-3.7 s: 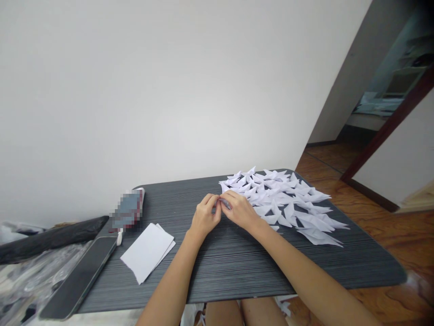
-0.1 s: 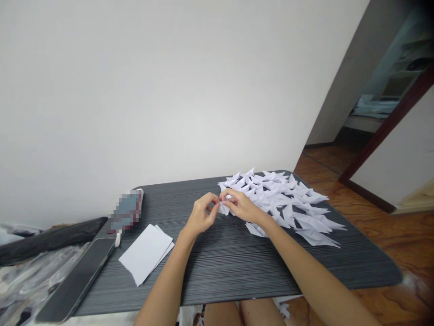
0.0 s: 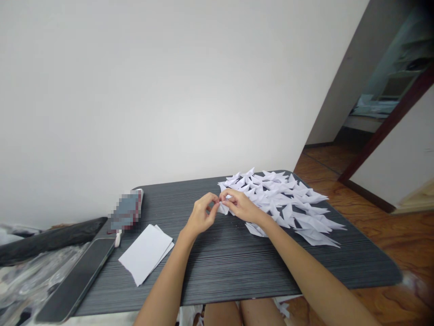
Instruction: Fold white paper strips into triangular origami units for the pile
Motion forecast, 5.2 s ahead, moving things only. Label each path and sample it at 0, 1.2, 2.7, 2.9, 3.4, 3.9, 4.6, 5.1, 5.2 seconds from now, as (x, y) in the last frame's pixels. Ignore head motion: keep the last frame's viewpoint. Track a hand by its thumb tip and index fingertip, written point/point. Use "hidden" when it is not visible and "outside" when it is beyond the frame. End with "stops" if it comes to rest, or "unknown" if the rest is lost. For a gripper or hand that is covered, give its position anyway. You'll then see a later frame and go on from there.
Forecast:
white folded origami paper: (223, 208) (220, 199) (217, 193) (218, 194) (223, 202) stops
left hand: (219, 205)/(222, 204) (212, 198)/(213, 195) (215, 196)/(217, 187) (215, 197)/(219, 190) (220, 200)/(225, 193) (223, 201)/(226, 197) (220, 199)/(221, 200) (216, 196)/(218, 194) (217, 197)/(218, 195)
right hand: (224, 202)/(223, 204) (227, 194)/(224, 192) (225, 197)/(215, 195) (224, 197)/(220, 198) (226, 201)/(225, 195) (224, 198)/(223, 199) (225, 197)/(225, 202) (226, 195)/(222, 194) (227, 196)/(221, 196)

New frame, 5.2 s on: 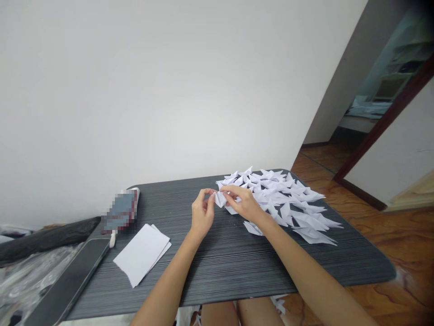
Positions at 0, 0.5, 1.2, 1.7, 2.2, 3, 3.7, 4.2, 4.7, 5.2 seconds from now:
left hand: (215, 196)/(216, 194) (213, 193)/(214, 194) (217, 207)/(222, 203) (217, 206)/(221, 205) (217, 205)/(218, 202) (218, 204)/(221, 205) (216, 201)/(218, 202) (219, 204)/(218, 199) (219, 205)/(221, 202) (217, 204)/(220, 202)
right hand: (225, 195)/(219, 195) (226, 202)/(222, 204) (229, 204)/(225, 208) (228, 203)/(223, 206) (228, 202)/(225, 203) (227, 202)/(226, 206) (225, 200)/(230, 202) (224, 203)/(224, 200) (224, 203)/(221, 196) (225, 203)/(223, 204)

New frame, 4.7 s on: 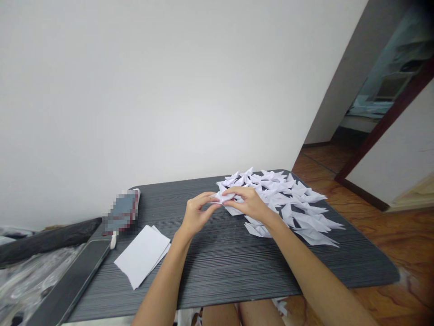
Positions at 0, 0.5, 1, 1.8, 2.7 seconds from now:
right hand: (225, 204)/(222, 197) (225, 204)/(224, 205) (223, 201)/(229, 203) (225, 203)/(222, 204) (229, 199)/(219, 199)

